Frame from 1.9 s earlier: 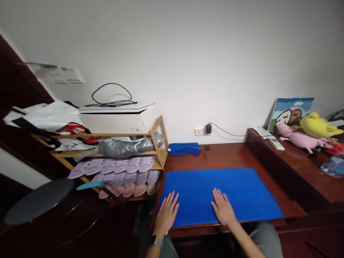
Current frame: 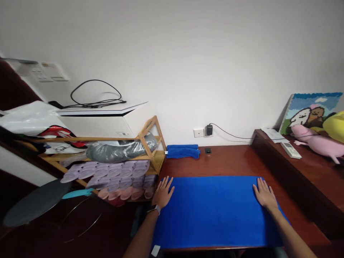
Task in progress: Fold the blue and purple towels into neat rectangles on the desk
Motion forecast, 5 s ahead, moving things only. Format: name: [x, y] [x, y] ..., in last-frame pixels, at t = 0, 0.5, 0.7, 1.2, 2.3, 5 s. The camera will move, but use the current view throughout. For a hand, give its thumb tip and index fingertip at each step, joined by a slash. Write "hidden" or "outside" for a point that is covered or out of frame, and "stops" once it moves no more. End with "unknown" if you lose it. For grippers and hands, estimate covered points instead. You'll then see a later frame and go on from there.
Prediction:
blue towel with white tag: [218, 209] [218, 209] [218, 209] [218, 209] [218, 209] [213, 215]
left hand: [173, 186]/[173, 177] [173, 187]/[172, 177] [173, 187]/[172, 177] [173, 186]/[171, 177] [173, 186]/[171, 177] [282, 224]/[276, 221]
right hand: [255, 185]/[259, 179] [231, 180]/[233, 172] [187, 189]/[188, 178] [240, 181]/[242, 174] [181, 190]/[184, 179] [248, 167]/[250, 165]

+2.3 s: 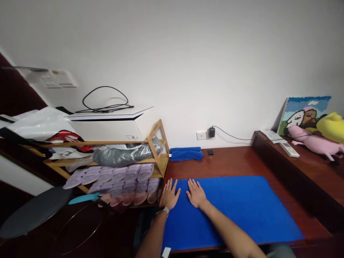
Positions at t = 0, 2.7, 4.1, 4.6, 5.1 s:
blue towel with white tag: [226, 209] [218, 210] [191, 215] [188, 213] [187, 215]
left hand: [179, 189]/[177, 180] [288, 218]/[282, 216] unknown
right hand: [188, 191]/[189, 181] [251, 167]/[252, 165] [171, 187]/[167, 186] [167, 186]/[164, 187] [170, 182]/[169, 181]

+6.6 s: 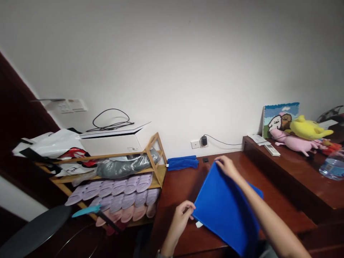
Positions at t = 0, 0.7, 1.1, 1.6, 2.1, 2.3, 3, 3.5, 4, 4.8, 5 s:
blue towel with white tag: [227, 206] [212, 216] [210, 211] stops
left hand: [194, 208]/[195, 211] [179, 242]/[183, 245] [182, 226]/[185, 228] [197, 208]/[196, 198] [219, 193]/[218, 185] [220, 190]/[219, 183] [192, 192]/[189, 184] [196, 190]/[195, 182] [220, 190]/[218, 182] [190, 190]/[186, 183] [191, 190]/[188, 183]
right hand: [216, 162]/[215, 162] [229, 205]/[230, 195] [227, 193]/[227, 185] [224, 189]/[224, 181] stops

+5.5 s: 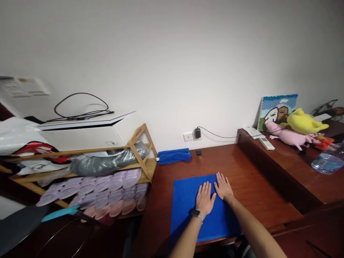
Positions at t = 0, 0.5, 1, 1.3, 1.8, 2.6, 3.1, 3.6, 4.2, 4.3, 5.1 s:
left hand: [213, 193]/[210, 183] [196, 197]/[192, 187] [209, 196]/[207, 186] [215, 198]/[212, 188] [183, 199]/[177, 188] [223, 214]/[221, 199] [179, 229]/[174, 214] [214, 233]/[212, 214] [191, 229]/[183, 213] [181, 230]/[173, 215] [179, 230]/[173, 215]
right hand: [215, 183]/[217, 174] [218, 189]/[219, 180] [219, 196]/[221, 186] [220, 197]/[221, 186] [219, 196]/[221, 185] [223, 213]/[224, 199] [223, 213]/[224, 199] [229, 227]/[229, 210] stops

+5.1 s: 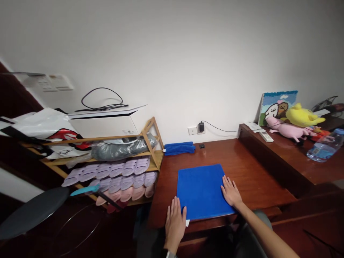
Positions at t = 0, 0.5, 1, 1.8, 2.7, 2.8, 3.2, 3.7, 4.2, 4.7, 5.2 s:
left hand: [185, 208]/[180, 195] [226, 187]/[223, 177] [187, 188]/[182, 180] [204, 183]/[199, 174] [186, 177]/[180, 171] [186, 177]/[180, 171] [186, 177]/[181, 171] [218, 169]/[216, 163] [184, 173]/[179, 166] [195, 172]/[191, 164] [187, 178]/[183, 171]

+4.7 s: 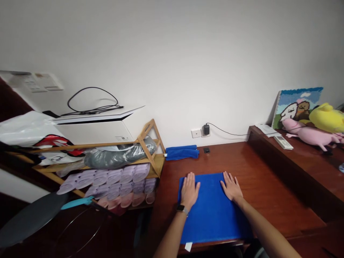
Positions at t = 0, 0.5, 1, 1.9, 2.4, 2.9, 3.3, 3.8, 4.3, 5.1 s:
left hand: [199, 183]/[195, 173] [191, 189]/[186, 179] [185, 189]/[180, 180] [230, 200]/[226, 187] [185, 198]/[180, 187] [228, 205]/[224, 191] [230, 207]/[224, 192] [226, 215]/[221, 198] [189, 214]/[183, 199] [184, 250]/[186, 233]
right hand: [221, 181]/[224, 172] [222, 182]/[224, 173] [226, 189]/[228, 179] [228, 199]/[228, 187] [227, 198]/[229, 186] [228, 198]/[229, 186] [231, 214]/[232, 200] [232, 215]/[232, 199] [232, 214]/[233, 199] [239, 239]/[234, 217]

